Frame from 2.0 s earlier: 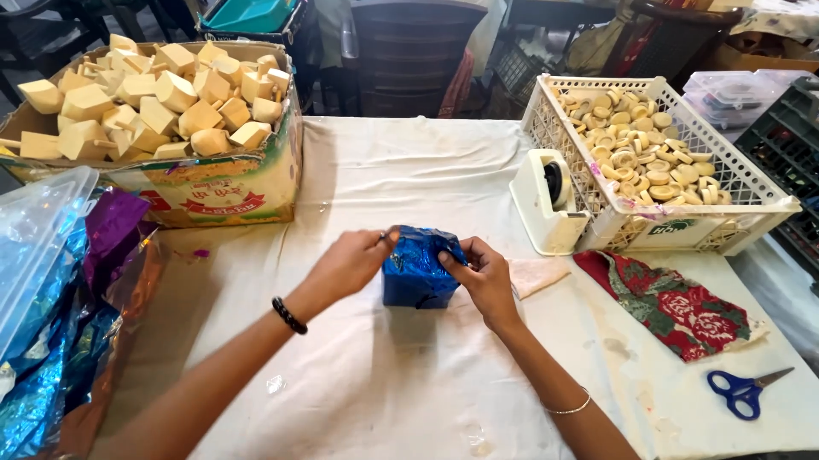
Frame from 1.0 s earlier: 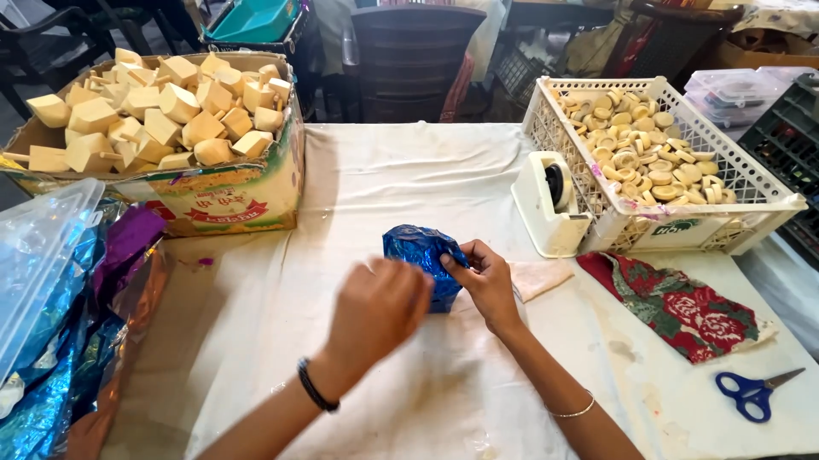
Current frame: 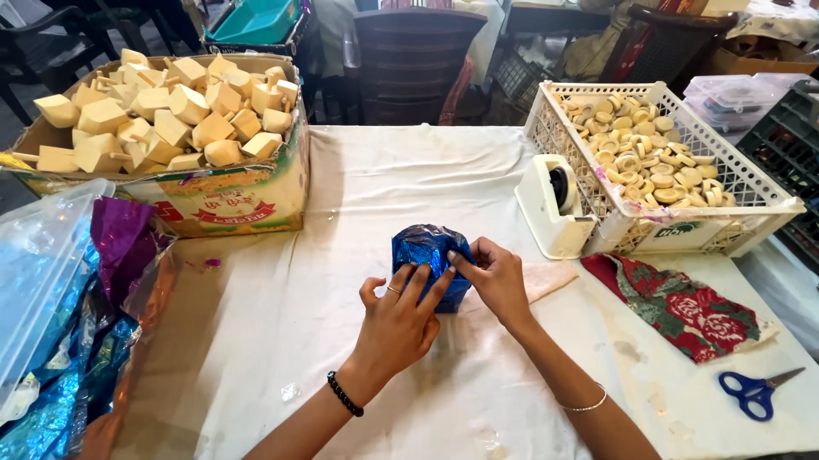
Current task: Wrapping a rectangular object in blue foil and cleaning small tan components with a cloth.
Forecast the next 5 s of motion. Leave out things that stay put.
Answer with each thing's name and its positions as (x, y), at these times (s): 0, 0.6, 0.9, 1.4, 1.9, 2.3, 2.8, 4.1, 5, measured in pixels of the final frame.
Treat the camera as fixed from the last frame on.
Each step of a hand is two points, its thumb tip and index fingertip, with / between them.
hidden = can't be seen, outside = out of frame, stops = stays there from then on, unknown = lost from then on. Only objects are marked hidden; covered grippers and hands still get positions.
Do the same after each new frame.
left hand: (429, 312)/(447, 269) (429, 310)/(445, 269) (428, 307)/(441, 268) (429, 305)/(437, 256) (435, 302)/(443, 266) (439, 302)/(443, 260) (439, 295)/(443, 256) (438, 282)/(442, 229) (441, 296)/(441, 263)
right hand: (452, 254)/(465, 265) (452, 256)/(467, 268) (453, 260)/(455, 260) (450, 257)/(463, 266) (455, 241)/(469, 236) (484, 231)/(487, 231) (485, 261)/(478, 247) (449, 297)/(455, 252) (454, 290)/(449, 256)

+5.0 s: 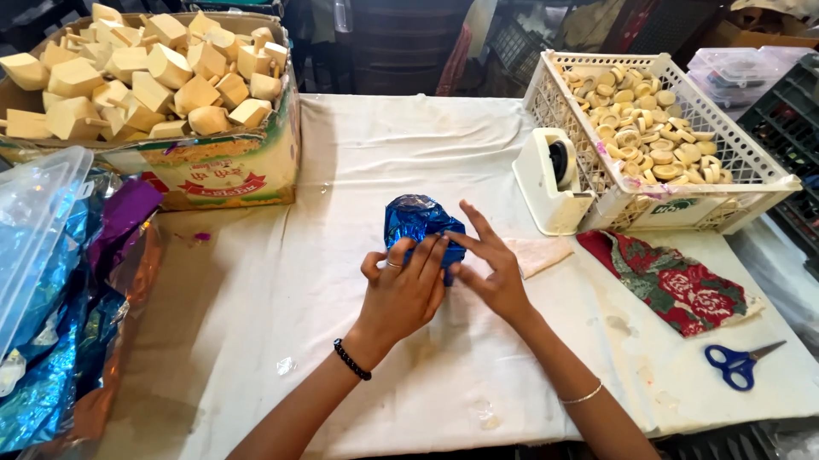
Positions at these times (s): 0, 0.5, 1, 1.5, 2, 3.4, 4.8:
box wrapped in blue foil: (425, 235) (433, 240) (425, 248) (429, 247) (431, 250) (428, 253) (437, 257)
left hand: (440, 273)/(442, 240) (416, 257)/(410, 236) (419, 227)/(384, 220) (410, 219)/(396, 215) (414, 224)/(423, 217) (417, 222)/(421, 214) (422, 259)/(417, 243)
right hand: (453, 268)/(449, 234) (455, 231)/(469, 223) (451, 237)/(440, 229) (452, 234)/(434, 225) (450, 233)/(445, 219) (445, 222)/(449, 218) (581, 199)/(582, 202)

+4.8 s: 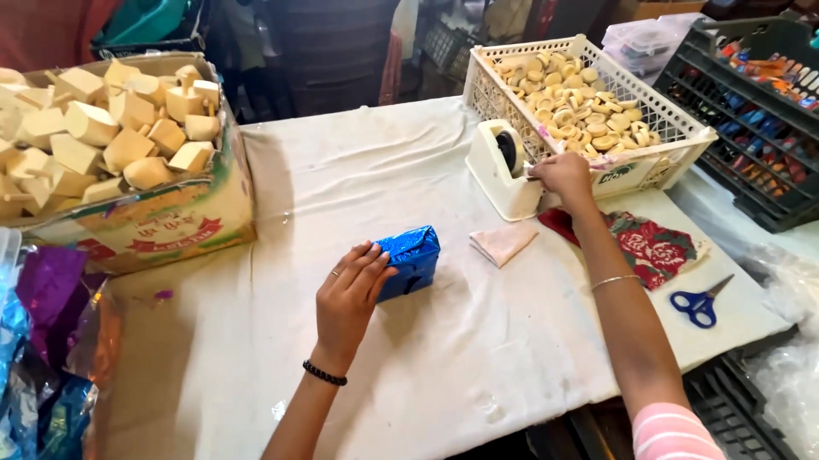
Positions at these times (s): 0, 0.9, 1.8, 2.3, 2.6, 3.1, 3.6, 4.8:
right hand: (530, 171)/(532, 173) (465, 202)/(461, 190) (381, 207)/(401, 196) (382, 210)/(417, 223) (402, 216)/(417, 214) (418, 264)/(409, 258) (418, 257)/(417, 257) (423, 259)/(418, 259)

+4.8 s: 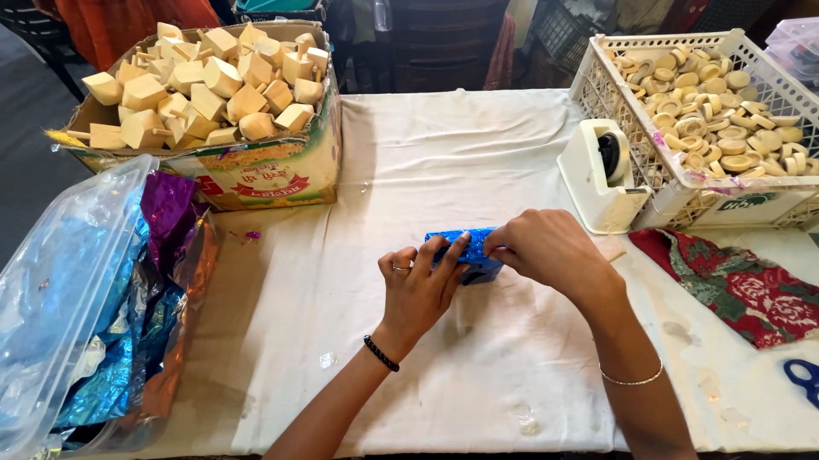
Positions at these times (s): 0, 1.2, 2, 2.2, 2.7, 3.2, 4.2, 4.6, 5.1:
left hand: (464, 264)/(464, 237) (454, 258)/(453, 228) (455, 259)/(455, 228) (455, 259)/(455, 228) (456, 261)/(454, 229) (457, 260)/(455, 229) (453, 260)/(449, 232) (451, 258)/(442, 240) (449, 255)/(440, 238)
right hand: (497, 254)/(491, 253) (505, 250)/(486, 253) (503, 244)/(473, 239) (498, 248)/(470, 241) (498, 245)/(475, 236) (502, 248)/(474, 242) (524, 237)/(500, 233) (560, 200)/(552, 194) (634, 181)/(643, 179)

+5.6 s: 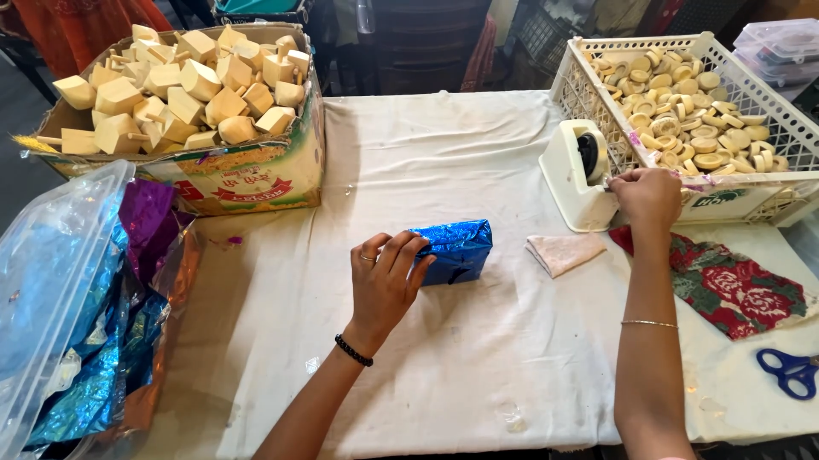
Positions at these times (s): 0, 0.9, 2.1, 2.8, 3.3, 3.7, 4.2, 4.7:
right hand: (611, 182)/(620, 180) (610, 191)/(629, 193) (610, 195)/(626, 201) (611, 198)/(618, 203) (609, 199)/(617, 205) (610, 199)/(618, 205) (612, 199)/(622, 203) (613, 199)/(625, 199)

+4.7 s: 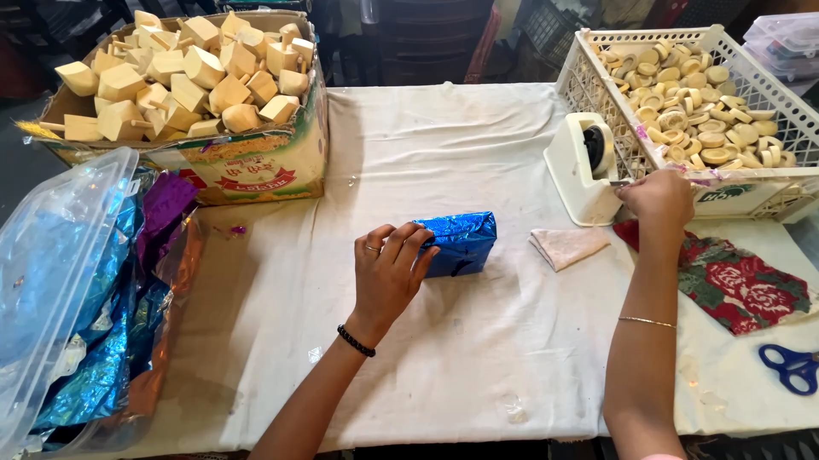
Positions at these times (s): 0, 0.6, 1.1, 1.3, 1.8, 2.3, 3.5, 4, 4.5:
box wrapped in blue foil: (453, 244) (454, 245) (450, 247) (450, 248) (451, 249) (450, 249) (454, 250) (456, 244) (392, 119)
left hand: (436, 247)/(428, 231) (435, 247)/(430, 231) (429, 246)/(428, 236) (425, 246)/(429, 236) (432, 246)/(429, 235) (432, 246)/(429, 233) (436, 249)/(431, 235) (436, 260)/(426, 215) (403, 129)/(406, 109)
right hand: (617, 193)/(630, 193) (582, 184)/(591, 171) (444, 264)/(443, 255) (443, 262)/(442, 252) (447, 258)/(446, 247) (446, 246)/(444, 235) (445, 228)/(449, 217) (474, 180)/(465, 190) (478, 183)/(473, 187)

